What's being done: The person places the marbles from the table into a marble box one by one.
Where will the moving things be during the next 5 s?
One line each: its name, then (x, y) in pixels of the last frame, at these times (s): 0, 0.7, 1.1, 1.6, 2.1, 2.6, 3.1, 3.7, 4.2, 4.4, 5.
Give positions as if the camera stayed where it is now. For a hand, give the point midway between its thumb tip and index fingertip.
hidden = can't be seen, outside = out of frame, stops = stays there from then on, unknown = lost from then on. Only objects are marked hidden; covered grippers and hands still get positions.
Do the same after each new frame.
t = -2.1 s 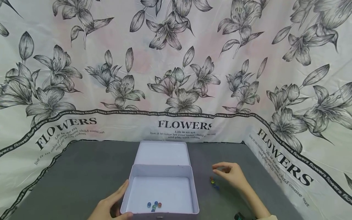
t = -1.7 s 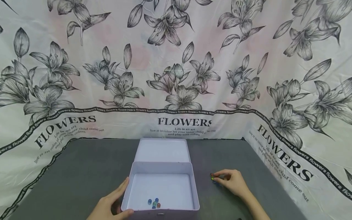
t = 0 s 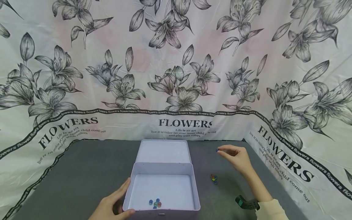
blue glass marble: (217, 149) (182, 148) (164, 141) (149, 152) (144, 176) (151, 198) stops
right hand: (220, 151) (187, 148) (169, 140) (156, 151) (149, 175) (149, 178) (176, 159) (213, 168) (216, 175) stops

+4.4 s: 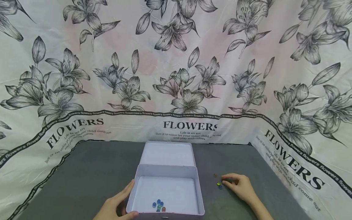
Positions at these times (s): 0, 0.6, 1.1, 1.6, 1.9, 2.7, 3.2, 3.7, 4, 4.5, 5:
blue glass marble: (222, 180) (222, 180) (218, 160) (204, 146) (186, 141) (155, 153) (149, 175) (161, 204) stops
right hand: (223, 179) (223, 178) (221, 159) (207, 145) (190, 141) (159, 153) (153, 174) (152, 182) (156, 167) (190, 161) (215, 174)

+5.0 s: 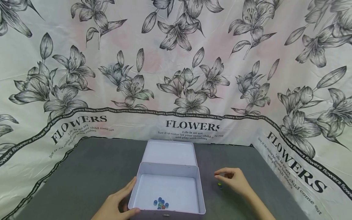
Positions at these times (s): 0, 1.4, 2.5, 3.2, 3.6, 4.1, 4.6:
blue glass marble: (221, 188) (221, 176) (196, 146) (168, 144) (161, 153) (150, 174) (158, 196)
right hand: (217, 175) (223, 176) (199, 147) (172, 144) (165, 152) (155, 174) (154, 181)

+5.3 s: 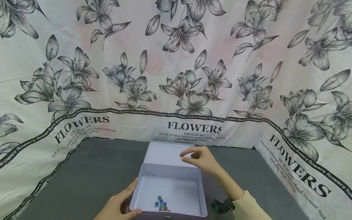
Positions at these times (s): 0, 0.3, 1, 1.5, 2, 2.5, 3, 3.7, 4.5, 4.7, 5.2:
yellow-green glass marble: (219, 183) (219, 183) (219, 183) (219, 183) (220, 180) (218, 181) (217, 175) (217, 153) (183, 134) (176, 134) (159, 152)
right hand: (185, 157) (206, 160) (222, 183) (224, 183) (221, 182) (219, 182) (219, 176) (218, 153) (184, 135) (177, 136) (161, 153)

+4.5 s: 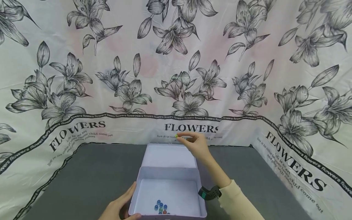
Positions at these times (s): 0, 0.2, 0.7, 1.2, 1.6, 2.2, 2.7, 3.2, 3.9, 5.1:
yellow-green glass marble: (177, 136) (170, 136) (155, 155) (148, 177) (147, 190) (166, 210) stops
red glass marble: (215, 175) (215, 175) (215, 175) (215, 175) (215, 175) (215, 175) (215, 175) (215, 175) (214, 176) (209, 140)
right hand: (180, 136) (173, 137) (159, 155) (151, 176) (151, 189) (159, 167) (204, 156) (214, 169) (216, 173) (211, 140)

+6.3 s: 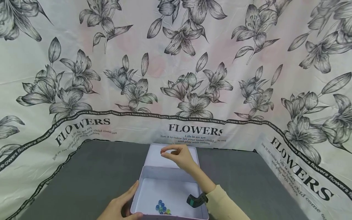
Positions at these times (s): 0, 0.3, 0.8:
red glass marble: (161, 153) (155, 166) (152, 184)
right hand: (165, 152) (159, 165) (155, 183)

